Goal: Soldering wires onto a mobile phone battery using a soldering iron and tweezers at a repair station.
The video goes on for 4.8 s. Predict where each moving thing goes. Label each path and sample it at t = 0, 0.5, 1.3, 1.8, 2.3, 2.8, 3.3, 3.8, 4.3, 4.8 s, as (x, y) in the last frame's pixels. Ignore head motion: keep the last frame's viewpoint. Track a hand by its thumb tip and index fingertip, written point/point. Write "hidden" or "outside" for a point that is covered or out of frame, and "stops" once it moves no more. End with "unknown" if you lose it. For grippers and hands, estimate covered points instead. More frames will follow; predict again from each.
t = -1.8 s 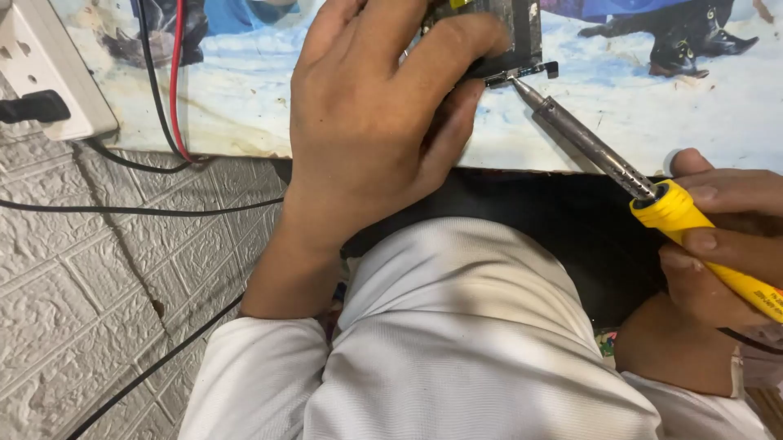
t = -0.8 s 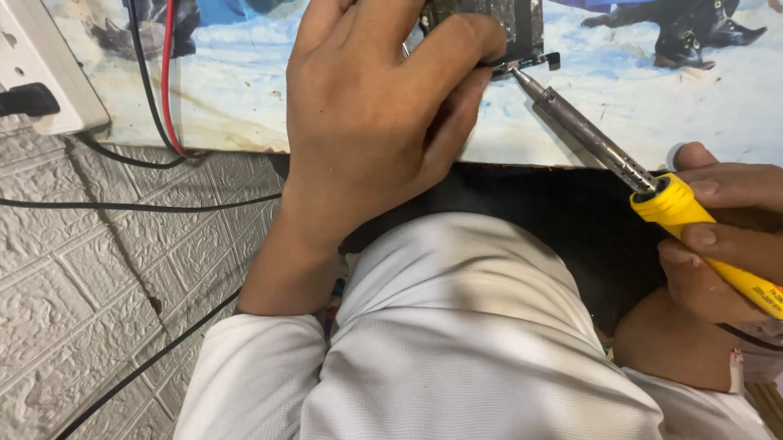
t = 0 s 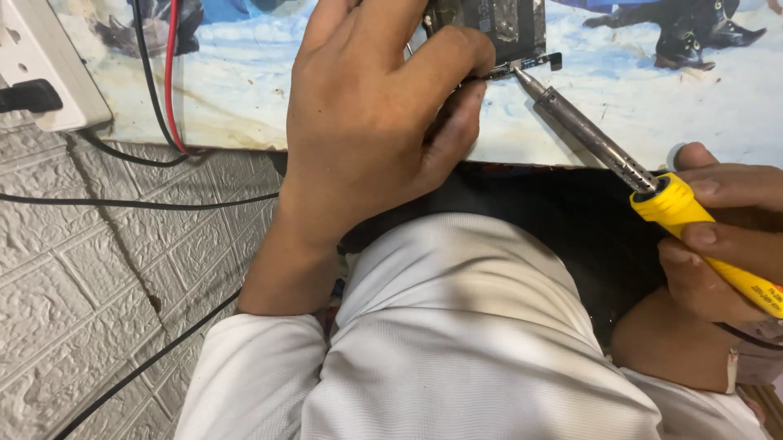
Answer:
left hand: (477, 77)/(470, 57) (484, 70)/(472, 59) (487, 65)/(473, 59) (485, 62)/(474, 59) (489, 60)/(474, 59) (487, 63)/(476, 60) (485, 62)/(474, 59) (487, 61)/(476, 58) (468, 91)/(490, 73) (472, 87)/(488, 77)

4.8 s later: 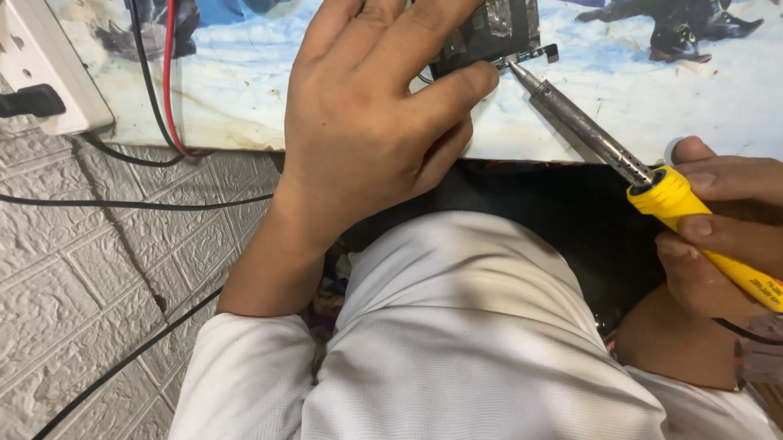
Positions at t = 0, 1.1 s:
left hand: (464, 86)/(479, 75) (444, 69)/(480, 59)

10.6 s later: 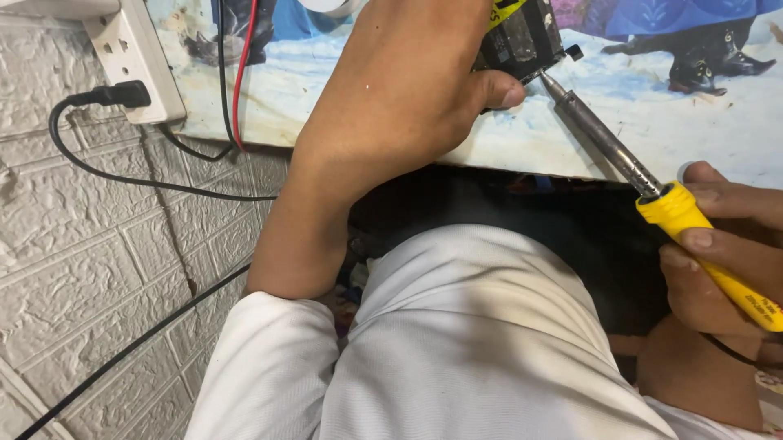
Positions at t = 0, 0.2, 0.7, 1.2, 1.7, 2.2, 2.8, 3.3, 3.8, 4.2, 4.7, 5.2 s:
left hand: (512, 89)/(500, 5) (512, 91)/(497, 7) (511, 89)/(487, 18) (512, 88)/(489, 18) (509, 92)/(487, 22) (507, 90)/(486, 23) (508, 93)/(489, 21) (506, 93)/(485, 27) (506, 91)/(488, 25) (504, 90)/(489, 20) (506, 92)/(485, 25) (507, 89)/(491, 15)
right hand: (683, 248)/(693, 206) (680, 257)/(691, 212) (675, 249)/(691, 221) (676, 238)/(691, 233) (672, 243)/(689, 225) (668, 248)/(685, 237) (665, 243)/(685, 233) (667, 235)/(686, 227) (663, 243)/(684, 232) (666, 242)/(683, 234) (668, 248)/(685, 236) (670, 246)/(691, 235)

